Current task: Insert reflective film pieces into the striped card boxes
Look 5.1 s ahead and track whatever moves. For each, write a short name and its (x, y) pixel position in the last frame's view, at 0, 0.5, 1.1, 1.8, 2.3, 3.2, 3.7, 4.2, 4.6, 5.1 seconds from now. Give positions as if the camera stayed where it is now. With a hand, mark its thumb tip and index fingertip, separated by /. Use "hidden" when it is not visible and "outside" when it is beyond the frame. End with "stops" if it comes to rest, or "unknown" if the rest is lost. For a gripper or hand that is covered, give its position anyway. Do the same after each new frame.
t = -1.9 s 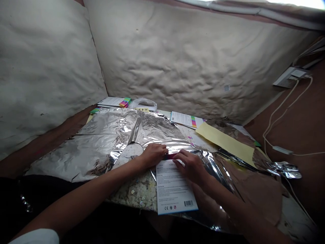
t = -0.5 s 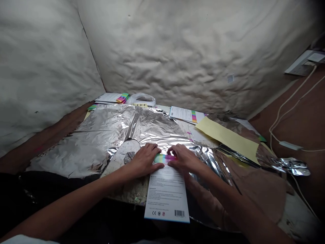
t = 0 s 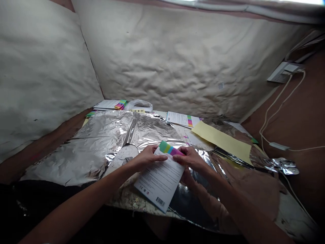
white card package with rainbow stripe: (161, 176) (157, 171) (152, 166) (153, 162) (159, 154) (111, 106) (109, 104) stops
silver reflective film piece: (147, 136) (147, 136) (147, 136) (147, 136) (147, 136) (147, 136) (147, 136) (121, 133) (91, 135) (70, 145)
left hand: (168, 157)/(168, 150) (172, 154)/(172, 151) (168, 153)/(168, 150) (162, 156)/(164, 152) (163, 134)/(163, 137) (110, 100)/(113, 103) (91, 145)/(91, 140) (71, 155)/(67, 154) (22, 178)/(18, 179) (3, 216)/(12, 218)
right hand: (172, 158)/(176, 159) (178, 150)/(174, 147) (173, 152)/(165, 143) (173, 150)/(165, 146) (201, 149)/(193, 145) unknown

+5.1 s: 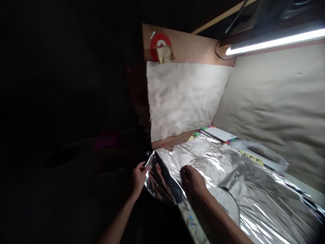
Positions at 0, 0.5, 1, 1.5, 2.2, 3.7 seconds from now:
silver reflective film piece: (223, 173) (208, 169) (209, 171) (255, 192) outside outside
left hand: (149, 165)/(148, 168) (149, 158)/(147, 165) (164, 160)/(160, 164) (161, 153)/(160, 150) (255, 192)/(253, 177) (242, 202)/(250, 190)
right hand: (184, 172)/(182, 172) (177, 165)/(176, 166) (172, 147)/(176, 155) outside unknown

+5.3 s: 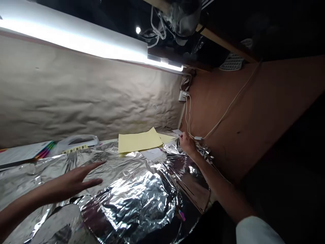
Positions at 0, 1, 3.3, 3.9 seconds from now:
silver reflective film piece: (142, 190) (153, 170) (130, 189) (131, 200)
left hand: (101, 177)/(106, 161) (155, 134)/(152, 134) (94, 188)/(94, 175) (92, 188)/(94, 174)
right hand: (179, 138)/(180, 138) (165, 202)/(156, 197) unknown

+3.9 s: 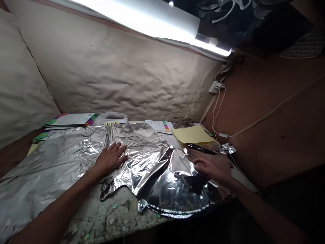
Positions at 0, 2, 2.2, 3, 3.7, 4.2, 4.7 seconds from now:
silver reflective film piece: (157, 173) (132, 145) (133, 144) (148, 172) (142, 165) (145, 166) (145, 166)
left hand: (126, 156)/(126, 146) (131, 130)/(125, 130) (131, 126)/(126, 129) (131, 175)/(136, 178) (125, 186)/(128, 188) (130, 186)/(128, 190) (129, 175)/(132, 163)
right hand: (193, 168)/(191, 166) (135, 128)/(134, 126) (139, 127)/(141, 120) (174, 171)/(167, 162) (162, 174)/(159, 179) (166, 178)/(164, 181) (161, 167)/(164, 174)

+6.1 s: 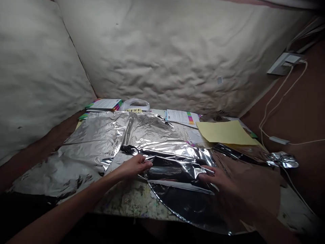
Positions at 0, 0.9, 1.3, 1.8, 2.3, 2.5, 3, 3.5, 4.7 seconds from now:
silver reflective film piece: (173, 169) (170, 160) (170, 162) (170, 184) (170, 196) (163, 201) (182, 184) (194, 175) (203, 212)
left hand: (153, 163)/(142, 169) (170, 167)/(170, 150) (160, 167)/(158, 148) (158, 161)/(163, 148) (153, 190)/(163, 174) (150, 192)/(161, 175) (155, 197)/(174, 188) (181, 193)/(182, 192) (182, 206)/(189, 183)
right hand: (198, 173)/(194, 169) (174, 178)/(171, 159) (185, 171)/(186, 155) outside/(174, 213) (176, 225)/(173, 188) (171, 219)/(163, 198) (195, 198)/(185, 191) (206, 187)/(198, 181) (210, 215)/(203, 208)

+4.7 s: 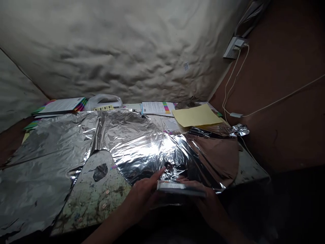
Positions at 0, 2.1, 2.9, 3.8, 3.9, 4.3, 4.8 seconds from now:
silver reflective film piece: (180, 191) hidden (185, 128) (152, 127) (154, 128) (151, 122) (155, 127)
white card package with rainbow stripe: (157, 108) (157, 108) (144, 132) (134, 140) (133, 140) (128, 136) (122, 131)
left hand: (162, 192)/(167, 170) (148, 158)/(154, 138) (130, 145)/(136, 139) (136, 157)/(137, 129) (135, 158)/(137, 127) (135, 150)/(133, 121) (131, 143)/(128, 118)

